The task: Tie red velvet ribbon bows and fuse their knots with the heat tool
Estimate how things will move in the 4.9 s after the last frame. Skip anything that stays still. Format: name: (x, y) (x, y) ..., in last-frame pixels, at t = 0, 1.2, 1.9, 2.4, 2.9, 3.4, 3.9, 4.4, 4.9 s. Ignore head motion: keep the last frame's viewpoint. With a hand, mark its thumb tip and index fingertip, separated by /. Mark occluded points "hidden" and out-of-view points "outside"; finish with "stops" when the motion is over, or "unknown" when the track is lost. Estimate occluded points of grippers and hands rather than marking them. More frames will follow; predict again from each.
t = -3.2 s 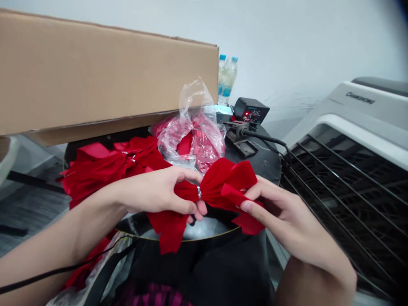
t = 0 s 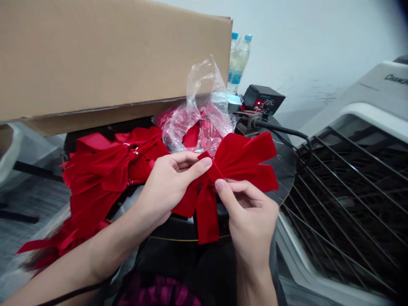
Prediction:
red velvet ribbon bow: (213, 173) (216, 174) (216, 184) (217, 179) (217, 186) (220, 187) (215, 174) (218, 180) (214, 178)
short red velvet strip: (212, 170) (215, 172) (217, 185) (217, 179) (217, 184) (218, 166) (223, 182) (226, 188) (221, 188)
left hand: (221, 162)/(211, 165) (219, 165)/(213, 162) (212, 180)/(206, 168) (213, 180)/(208, 181) (219, 188)/(213, 189) (222, 183)/(212, 196) (220, 177)/(211, 180) (223, 177)/(208, 179) (216, 177)/(207, 184)
right hand: (217, 180)/(217, 188) (217, 185)/(221, 191) (219, 191)/(228, 201) (219, 182)/(226, 192) (221, 191)/(221, 194) (247, 205)/(224, 187) (226, 239)/(213, 230) (218, 233)/(204, 224) (249, 183)/(242, 177)

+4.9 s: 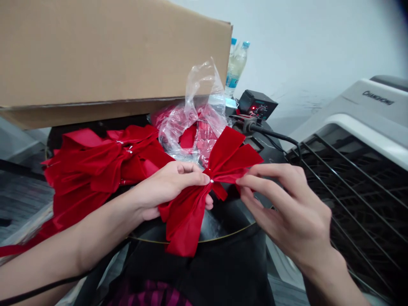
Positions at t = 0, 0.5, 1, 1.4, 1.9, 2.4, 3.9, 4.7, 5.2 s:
red velvet ribbon bow: (212, 180) (211, 180) (213, 182) (213, 186) (209, 188) (216, 191) (221, 182) (217, 190) (216, 181)
short red velvet strip: (219, 190) (216, 191) (218, 192) (215, 192) (210, 186) (215, 190) (222, 183) (218, 181) (216, 180)
left hand: (214, 179)/(204, 186) (212, 180)/(210, 187) (216, 184)/(212, 176) (218, 186)/(199, 170) (214, 194)/(201, 171) (220, 198)/(212, 176) (223, 181)/(221, 176) (219, 200)/(214, 170) (215, 187)/(210, 161)
right hand: (245, 186)/(239, 180) (231, 197)/(225, 193) (229, 204)/(226, 203) (230, 199)/(219, 192) (217, 190)/(214, 191) (221, 189)/(221, 194) (241, 192)/(234, 189) (222, 185)/(217, 183) (224, 187)/(225, 189)

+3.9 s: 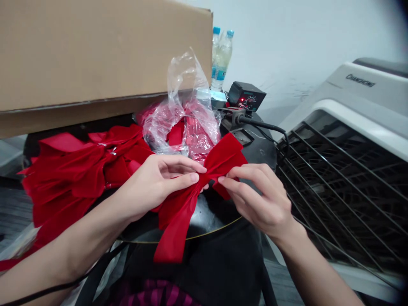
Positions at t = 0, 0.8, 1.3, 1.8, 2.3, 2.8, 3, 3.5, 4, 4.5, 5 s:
red velvet ribbon bow: (208, 177) (204, 186) (203, 176) (200, 168) (192, 160) (189, 155) (194, 161) (199, 176) (197, 170) (197, 164) (197, 165)
short red velvet strip: (208, 178) (205, 176) (203, 175) (200, 169) hidden hidden hidden hidden hidden hidden hidden
left hand: (208, 176)/(207, 171) (206, 195)/(200, 165) (202, 182)/(196, 156) (201, 167)/(183, 158) (197, 163)/(181, 148) (191, 154)/(178, 145) (195, 166)/(183, 149) (201, 184)/(192, 159) (198, 176)/(190, 155) (197, 173)/(187, 147) (198, 172)/(188, 147)
right hand: (229, 185)/(221, 183) (209, 180)/(204, 179) (211, 182)/(213, 183) (213, 177)/(209, 175) (197, 177)/(194, 180) (198, 175)/(198, 175) (215, 171)/(224, 164) (214, 175)/(231, 169) (226, 174)/(227, 168) (191, 187)/(192, 184) (205, 184)/(201, 178)

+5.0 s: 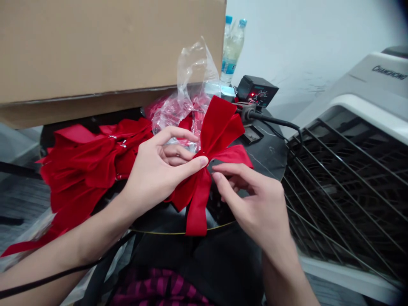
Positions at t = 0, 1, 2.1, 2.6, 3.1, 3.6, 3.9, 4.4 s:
red velvet ribbon bow: (207, 159) (207, 162) (204, 163) (199, 156) (194, 149) (202, 160) (206, 164) (206, 169)
left hand: (208, 167)/(198, 141) (206, 166)/(194, 140) (205, 165)/(194, 145) (203, 161)/(188, 141) (198, 154)/(184, 135) (203, 162)/(192, 143) (208, 171)/(202, 152) (206, 167)/(209, 165)
right hand: (214, 178)/(209, 172) (220, 174)/(219, 176) (246, 204)/(241, 201) (193, 203)/(195, 208) (183, 211)/(183, 195) (219, 185)/(213, 191) (208, 171)/(208, 177) (209, 168)/(208, 177)

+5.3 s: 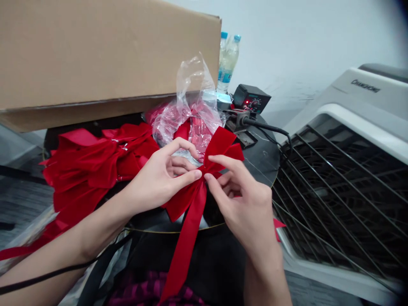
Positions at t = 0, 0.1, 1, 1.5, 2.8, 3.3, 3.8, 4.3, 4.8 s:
red velvet ribbon bow: (205, 171) (203, 174) (207, 173) (205, 167) (201, 164) (195, 166) stops
black corded soldering iron: (252, 122) (252, 122) (252, 122) (252, 122) (290, 130) (248, 175) (234, 176) (230, 176) (228, 176)
left hand: (206, 176)/(197, 158) (206, 178)/(197, 159) (206, 182)/(204, 154) (203, 169)/(202, 170) (201, 166)/(203, 160) (194, 169)/(198, 163) stops
right hand: (208, 178)/(207, 163) (209, 181)/(199, 169) (213, 177)/(210, 177) (232, 189)/(229, 187) (276, 130)/(285, 125) (250, 174)/(251, 170) (232, 176)/(234, 171) (229, 174)/(231, 171) (224, 175)/(228, 170)

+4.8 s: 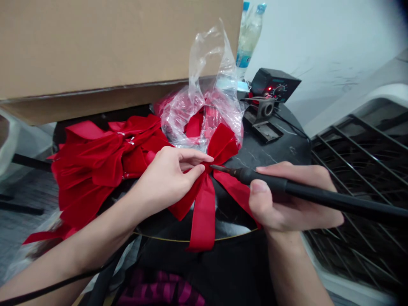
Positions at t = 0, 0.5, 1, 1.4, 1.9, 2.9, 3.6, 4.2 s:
red velvet ribbon bow: (208, 167) (209, 167) (208, 168) (208, 167) (208, 167) (208, 163) (217, 164) outside
black corded soldering iron: (265, 181) (271, 192) (264, 191) (260, 190) (259, 189) (305, 106) (281, 110) (281, 110)
right hand: (251, 177)/(258, 171) (263, 188)/(264, 189) (253, 187)/(258, 183) (249, 186)/(253, 181) (248, 186)/(254, 181) (305, 102)/(312, 104) (274, 127)/(274, 142) (265, 149)/(264, 162)

